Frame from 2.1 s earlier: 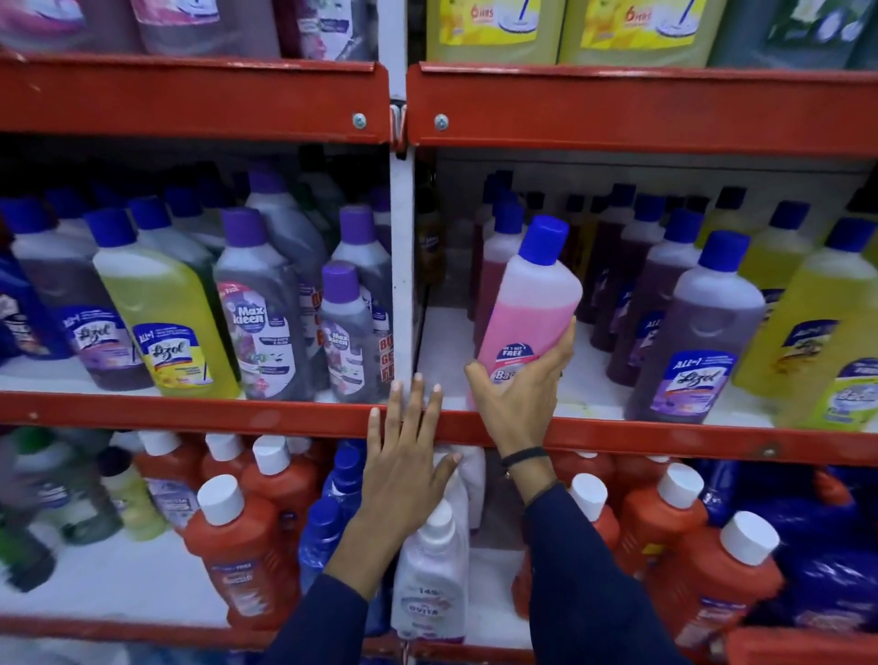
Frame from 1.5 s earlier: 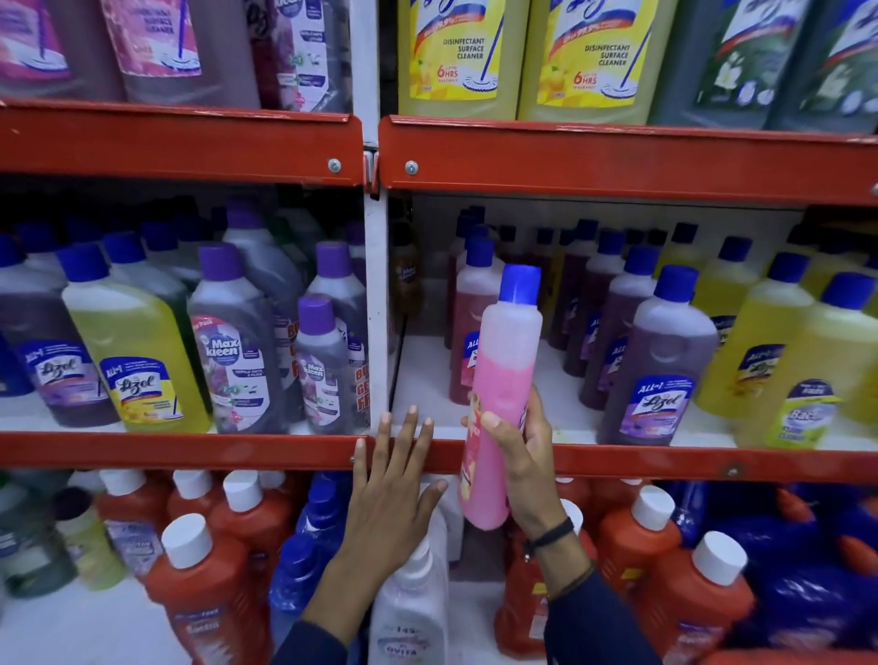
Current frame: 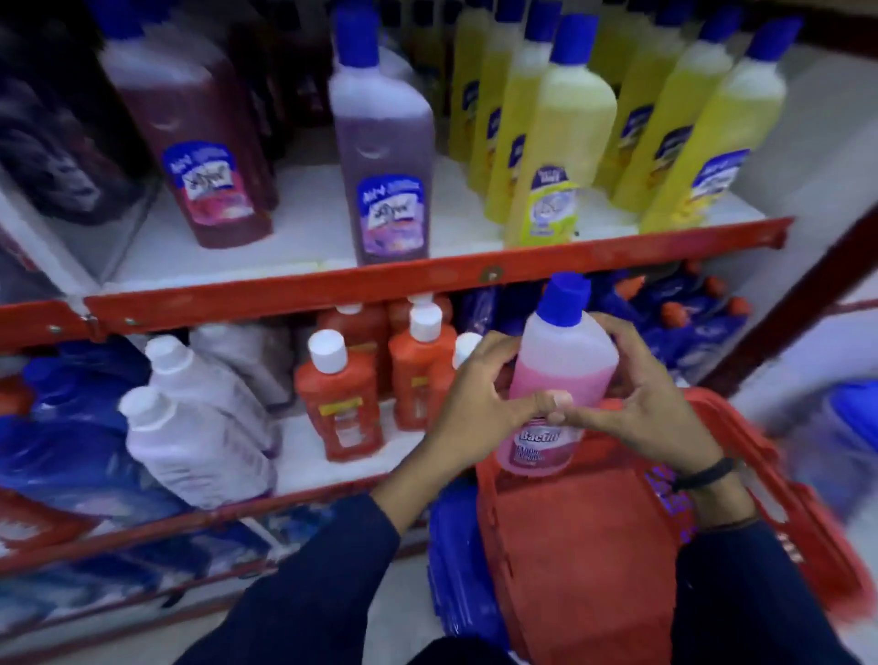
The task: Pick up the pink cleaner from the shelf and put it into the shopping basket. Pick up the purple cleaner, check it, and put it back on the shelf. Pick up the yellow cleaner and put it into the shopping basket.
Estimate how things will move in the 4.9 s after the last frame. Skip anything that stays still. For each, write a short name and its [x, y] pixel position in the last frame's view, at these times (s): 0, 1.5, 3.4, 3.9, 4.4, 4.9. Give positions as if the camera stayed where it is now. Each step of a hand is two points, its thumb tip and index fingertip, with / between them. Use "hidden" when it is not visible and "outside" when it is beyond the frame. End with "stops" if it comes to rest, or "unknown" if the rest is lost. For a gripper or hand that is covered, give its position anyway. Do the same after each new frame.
pink Bactin cleaner bottle: [556, 380] [535, 478] stops
purple Lizol cleaner bottle: [383, 151] [383, 151] hidden [400, 120] [390, 153] [386, 164]
left hand: [573, 395]/[560, 352] [459, 382]/[469, 363] [298, 281]/[285, 263] [302, 291]/[284, 257] [303, 290]/[282, 252] [335, 288]/[298, 262]
right hand: [551, 411]/[573, 312] [539, 398]/[544, 369] unknown

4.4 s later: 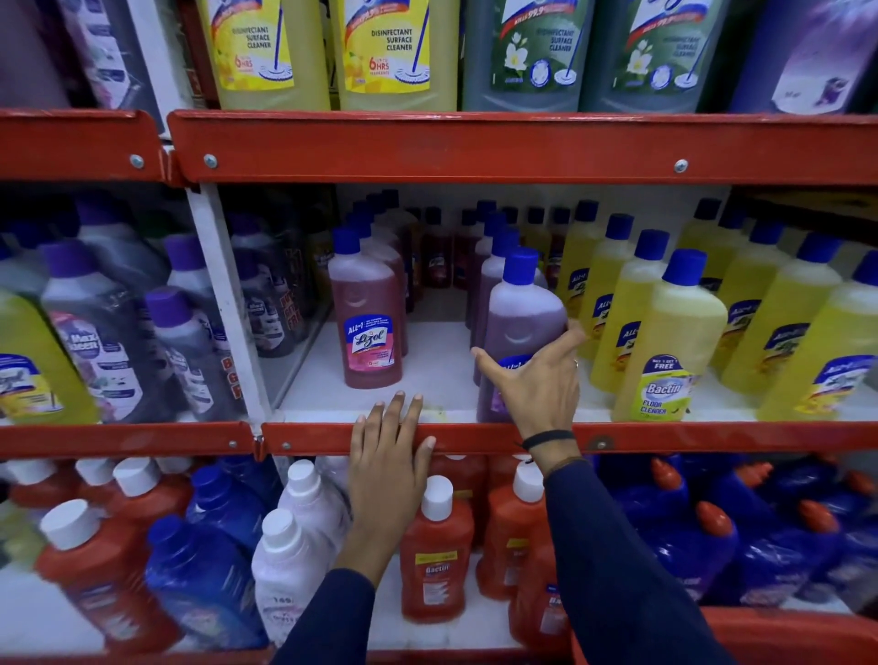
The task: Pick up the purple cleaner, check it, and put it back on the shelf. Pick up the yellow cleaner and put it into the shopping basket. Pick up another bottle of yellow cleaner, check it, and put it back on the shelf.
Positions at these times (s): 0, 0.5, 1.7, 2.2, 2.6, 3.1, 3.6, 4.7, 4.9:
yellow Bactin cleaner bottle: [669, 343] [669, 343] [744, 354] [780, 451] [810, 535] [852, 649] outside outside hidden
left hand: [427, 438]/[414, 402] [456, 441]/[424, 411] [494, 441]/[452, 405] [493, 441]/[451, 406] unknown
right hand: [474, 347]/[560, 319] [655, 366]/[710, 354] [653, 405]/[760, 354] unknown

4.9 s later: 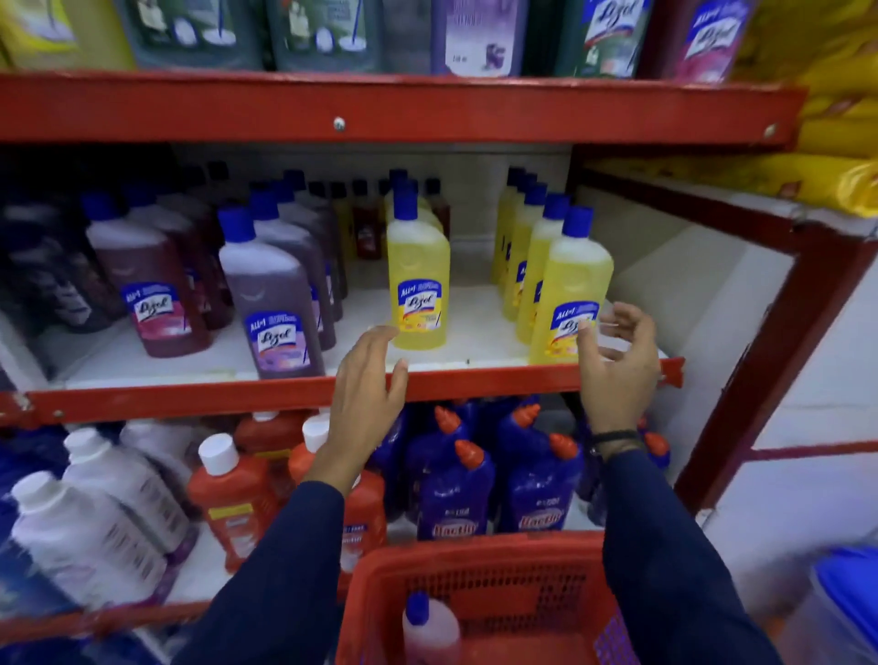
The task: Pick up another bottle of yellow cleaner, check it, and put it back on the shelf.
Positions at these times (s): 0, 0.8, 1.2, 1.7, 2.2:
yellow Lizol cleaner bottle: [572, 291] [541, 279] [526, 313] [560, 300] [593, 287]
left hand: [401, 361]/[398, 333] [400, 383]/[399, 370] stops
right hand: [586, 323]/[614, 306] [520, 311]/[591, 268] [518, 337]/[584, 307] unknown

